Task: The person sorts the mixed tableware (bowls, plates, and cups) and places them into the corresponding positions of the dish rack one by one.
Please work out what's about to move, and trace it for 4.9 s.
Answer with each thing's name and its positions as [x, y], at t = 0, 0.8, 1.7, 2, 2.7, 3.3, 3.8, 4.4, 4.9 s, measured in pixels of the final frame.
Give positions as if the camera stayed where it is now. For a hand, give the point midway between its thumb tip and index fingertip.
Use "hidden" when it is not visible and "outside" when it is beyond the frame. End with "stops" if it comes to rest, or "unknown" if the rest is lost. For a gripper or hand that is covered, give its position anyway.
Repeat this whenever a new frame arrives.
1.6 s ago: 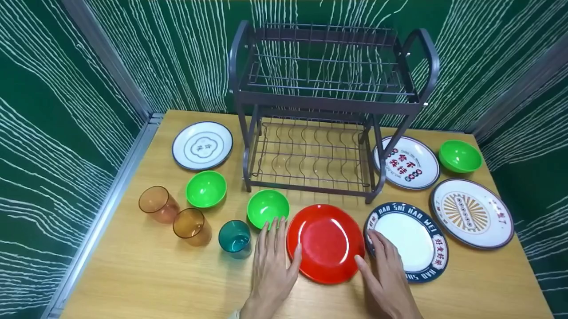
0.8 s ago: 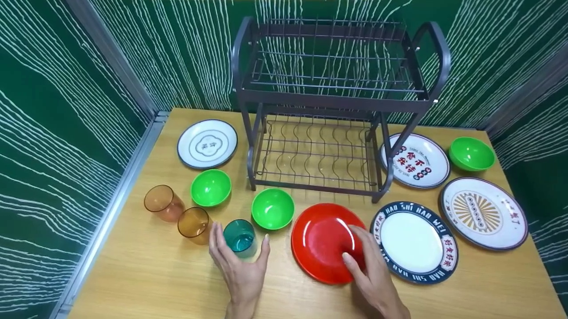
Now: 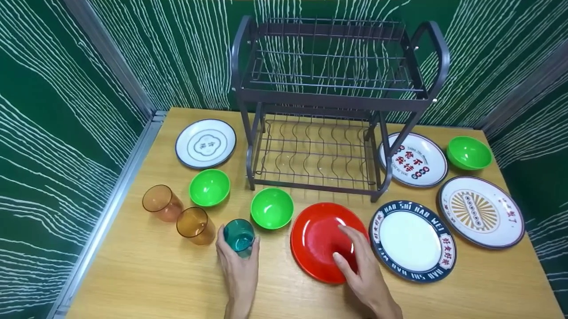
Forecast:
teal translucent cup: [240, 237] [302, 246] [325, 251] [331, 252] [335, 247] [328, 243] [320, 233] [319, 183] [312, 155]
left hand: [252, 230] [317, 235] [341, 240] [342, 245] [346, 246] [343, 241] [332, 234] [311, 232] [288, 235]
right hand: [348, 237] [348, 234] [350, 236] [355, 233] [352, 229] [338, 235] [330, 221] [329, 178] [322, 149]

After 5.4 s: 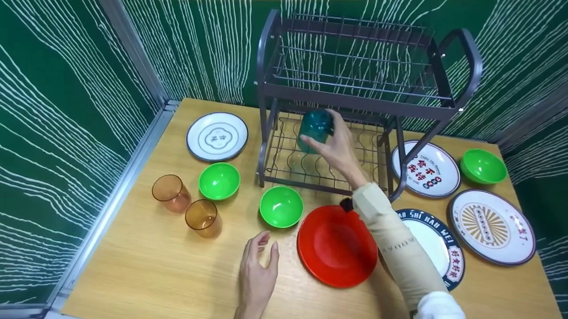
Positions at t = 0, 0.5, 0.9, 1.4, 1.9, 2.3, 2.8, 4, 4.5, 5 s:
teal translucent cup: [315, 129] [303, 117] [296, 114] stops
amber translucent cup: [203, 218] [203, 218] [203, 218] [203, 218] [203, 218] [203, 218] [204, 216] [227, 220] [249, 220] [271, 225]
left hand: [284, 237] [282, 238] [280, 236] [259, 232] [219, 224] [216, 216] [218, 212] [242, 214] [263, 214] [286, 219]
right hand: [325, 123] [314, 109] [308, 100] [308, 100] [309, 102] [309, 102] [309, 99] [314, 117] [314, 137] [319, 157]

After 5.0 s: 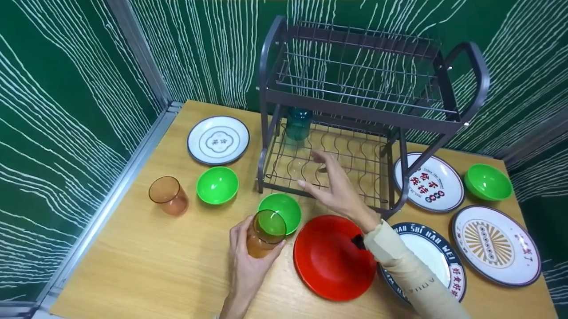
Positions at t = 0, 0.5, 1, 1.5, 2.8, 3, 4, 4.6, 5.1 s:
amber translucent cup: [265, 234] [283, 242] [297, 248] [306, 245] [313, 230] [316, 230] [324, 229] [326, 206] [336, 181]
left hand: [281, 228] [301, 238] [309, 242] [313, 239] [320, 222] [329, 222] [343, 225] [326, 217] [312, 216]
right hand: [318, 166] [324, 182] [317, 210] [308, 237] [332, 229] [335, 230] [330, 225] [335, 205] [344, 180]

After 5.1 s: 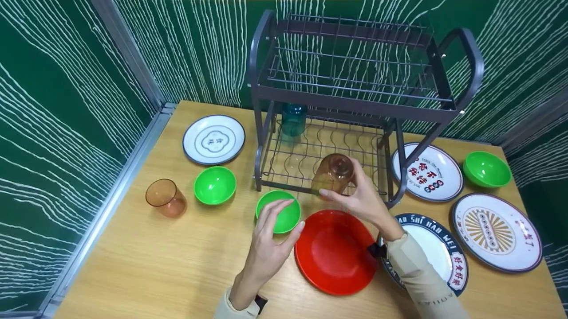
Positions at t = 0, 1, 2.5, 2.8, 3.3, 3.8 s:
amber translucent cup: [333, 175] [334, 140] [330, 123] stops
left hand: [310, 212] [284, 211] [243, 207] [228, 203] [202, 206] [185, 202]
right hand: [341, 174] [344, 134] [341, 112] stops

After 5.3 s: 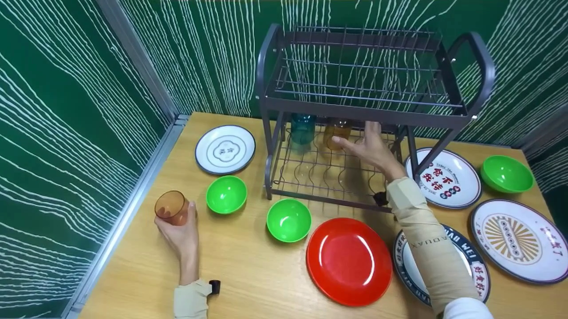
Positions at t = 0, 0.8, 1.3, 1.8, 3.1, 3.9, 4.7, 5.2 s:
pinkish-brown translucent cup: [172, 209] [193, 209] [227, 204] [257, 204] [333, 222] [344, 228] [344, 234] [348, 234]
left hand: [189, 204] [211, 203] [244, 199] [272, 198] [343, 218] [351, 226] [352, 224] [369, 231]
right hand: [363, 119] [360, 133] [358, 148] [354, 167] [350, 217] [360, 222] [372, 230] [359, 233]

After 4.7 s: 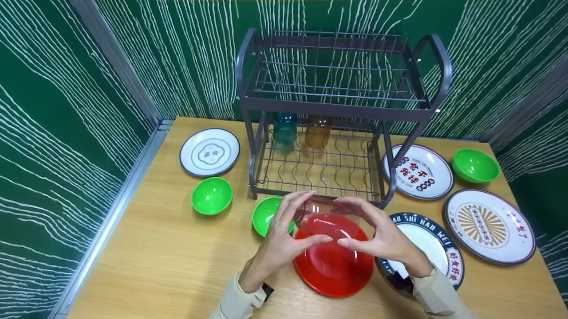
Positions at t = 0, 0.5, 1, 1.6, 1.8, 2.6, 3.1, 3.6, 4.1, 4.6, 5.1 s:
pinkish-brown translucent cup: [323, 222] [327, 222] [328, 218] [334, 185] [337, 174] [346, 144] [351, 135] stops
left hand: [331, 214] [348, 220] [346, 214] [328, 205] [323, 203] [295, 200] [268, 200] [263, 210] [266, 214] [271, 215] [270, 216]
right hand: [350, 219] [338, 223] [338, 215] [343, 183] [346, 172] [358, 140] [365, 123] stops

